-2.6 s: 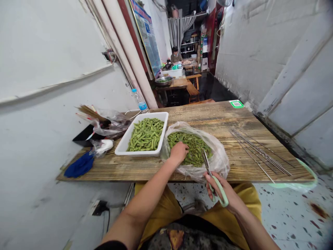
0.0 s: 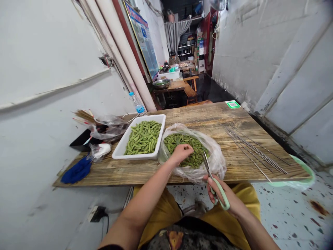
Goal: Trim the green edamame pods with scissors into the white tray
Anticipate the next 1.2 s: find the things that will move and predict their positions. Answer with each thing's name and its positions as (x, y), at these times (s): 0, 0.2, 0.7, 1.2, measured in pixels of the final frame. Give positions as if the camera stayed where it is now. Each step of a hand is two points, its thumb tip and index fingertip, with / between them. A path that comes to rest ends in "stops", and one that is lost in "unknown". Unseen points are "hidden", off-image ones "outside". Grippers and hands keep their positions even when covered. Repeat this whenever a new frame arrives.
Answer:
scissors with pale green handles: (212, 180) (214, 179) (209, 177) (206, 176)
right hand: (208, 177)/(205, 181) (208, 177)/(206, 181) (203, 176)/(203, 179) (199, 175)/(201, 179)

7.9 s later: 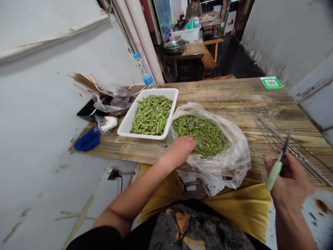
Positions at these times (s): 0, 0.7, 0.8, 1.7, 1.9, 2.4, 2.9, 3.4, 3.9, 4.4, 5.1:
scissors with pale green handles: (278, 163) (233, 181) (233, 181) (231, 165) (226, 163) (220, 162) (224, 160) (222, 151) (221, 157) (220, 160) (217, 165)
green edamame pod: hidden hidden hidden (195, 132) (197, 128) (197, 139) (197, 134) (198, 134) (197, 138) (197, 142) (200, 143)
left hand: (193, 147)/(196, 148) (195, 147)/(198, 147) (192, 143)/(198, 142) (201, 132)/(199, 137) (201, 133)/(201, 133) (203, 139)/(197, 143) (202, 134)/(201, 137) (203, 136)/(196, 135) (202, 138)/(197, 141) (202, 140)/(200, 143) (205, 144)/(204, 142)
right hand: (266, 158)/(280, 149) (221, 183)/(219, 170) (222, 184)/(219, 170) (220, 165)/(217, 163) (214, 163)/(214, 161) (209, 159)/(211, 161) (213, 157)/(215, 162) (212, 150)/(213, 150) (208, 158)/(210, 156) (210, 161)/(210, 157) (211, 170)/(212, 159)

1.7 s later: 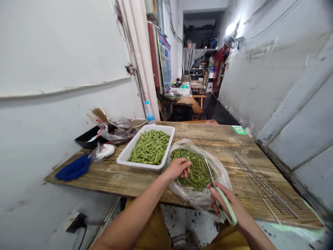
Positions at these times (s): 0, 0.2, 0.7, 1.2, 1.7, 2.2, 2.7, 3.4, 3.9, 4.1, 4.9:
scissors with pale green handles: (216, 190) (213, 189) (209, 189) (212, 186) (210, 180) (209, 186) (209, 189) (207, 194) (207, 195) (213, 196) (210, 196)
green edamame pod: (188, 162) (190, 159) (190, 169) (190, 165) (191, 165) (190, 168) (190, 171) (193, 172) (194, 175) (191, 170) (198, 176)
left hand: (194, 163)/(192, 167) (194, 163)/(193, 164) (195, 169)/(190, 173) (194, 165)/(193, 168) (195, 166)/(189, 165) (194, 167)/(190, 172) (195, 170)/(193, 173) (196, 173)/(196, 172) (199, 176)/(196, 177) (196, 170)/(192, 170) (197, 173)/(193, 174)
right hand: (208, 189)/(207, 190) (204, 188)/(204, 189) (200, 185)/(202, 190) (203, 183)/(205, 190) (202, 179)/(203, 181) (200, 186)/(201, 187) (201, 188)/(201, 187) (202, 198)/(202, 189) (201, 198)/(202, 198) (206, 195)/(205, 196) (203, 193)/(204, 201)

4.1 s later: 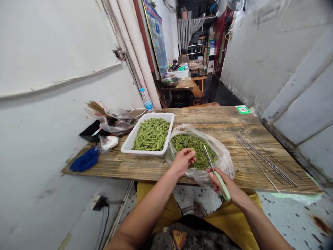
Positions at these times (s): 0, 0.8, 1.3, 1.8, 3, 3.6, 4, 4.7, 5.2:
scissors with pale green handles: (215, 173) (211, 174) (220, 180) (218, 180) (214, 176) (213, 177) (219, 173) (219, 178) (212, 175)
green edamame pod: (193, 151) (199, 156) hidden hidden hidden hidden hidden hidden hidden
green edamame pod: hidden hidden hidden (198, 161) (194, 153) (201, 158) hidden hidden hidden
left hand: (197, 151)/(193, 152) (199, 154)/(194, 155) (190, 156)/(194, 157) (198, 163)/(199, 164) (200, 155)/(197, 153) (205, 157)/(199, 156) (199, 153)/(197, 150) (200, 158)/(201, 158) (202, 161)/(199, 162)
right hand: (208, 173)/(207, 174) (204, 171)/(206, 178) (217, 179)/(212, 180) (213, 179)/(212, 183) (212, 173)/(207, 179) (207, 175)/(207, 183) (216, 170)/(210, 174) (216, 175)/(211, 180) (205, 176)/(206, 181)

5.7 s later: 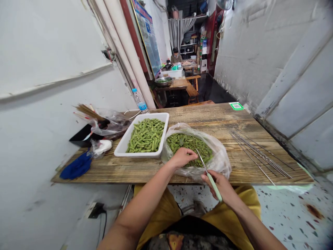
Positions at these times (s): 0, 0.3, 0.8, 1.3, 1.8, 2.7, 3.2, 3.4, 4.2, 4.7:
left hand: (198, 156)/(197, 158) (200, 152)/(195, 152) (200, 152)/(196, 154) (161, 133)/(160, 133) (190, 156)/(193, 156) (196, 155)/(197, 155) (198, 157)/(199, 160) (198, 157)/(198, 160) (200, 154)/(196, 153) (201, 152)/(194, 155)
right hand: (200, 177)/(203, 179) (205, 173)/(205, 182) (201, 172)/(202, 179) (209, 171)/(204, 176) (211, 175)/(207, 177) (208, 176)/(206, 179) (204, 176)/(204, 178) (202, 176)/(204, 181) (205, 175)/(204, 178) (203, 172)/(203, 178)

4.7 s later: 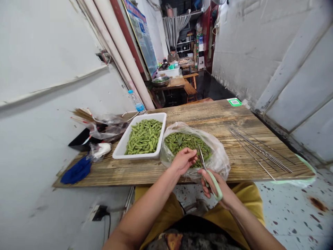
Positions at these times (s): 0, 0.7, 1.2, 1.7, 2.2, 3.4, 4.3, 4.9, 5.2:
scissors with pale green handles: (207, 172) (213, 174) (215, 176) (210, 172) (207, 174) (208, 176) (214, 178) (213, 178) (211, 175)
green edamame pod: hidden hidden (197, 142) (196, 154) (195, 155) hidden hidden hidden hidden
left hand: (199, 150)/(192, 154) (193, 145)/(190, 147) (200, 143)/(198, 145) (198, 156)/(197, 156) (198, 157)/(196, 157) (162, 135)/(164, 130) (189, 150)/(190, 149) (194, 149)/(195, 147) (193, 151)/(196, 147)
right hand: (201, 171)/(202, 177) (210, 173)/(206, 177) (210, 175)/(208, 180) (203, 173)/(203, 174) (199, 176)/(203, 179) (204, 175)/(200, 177) (208, 178)/(207, 182) (207, 178)/(207, 183) (205, 175)/(205, 181)

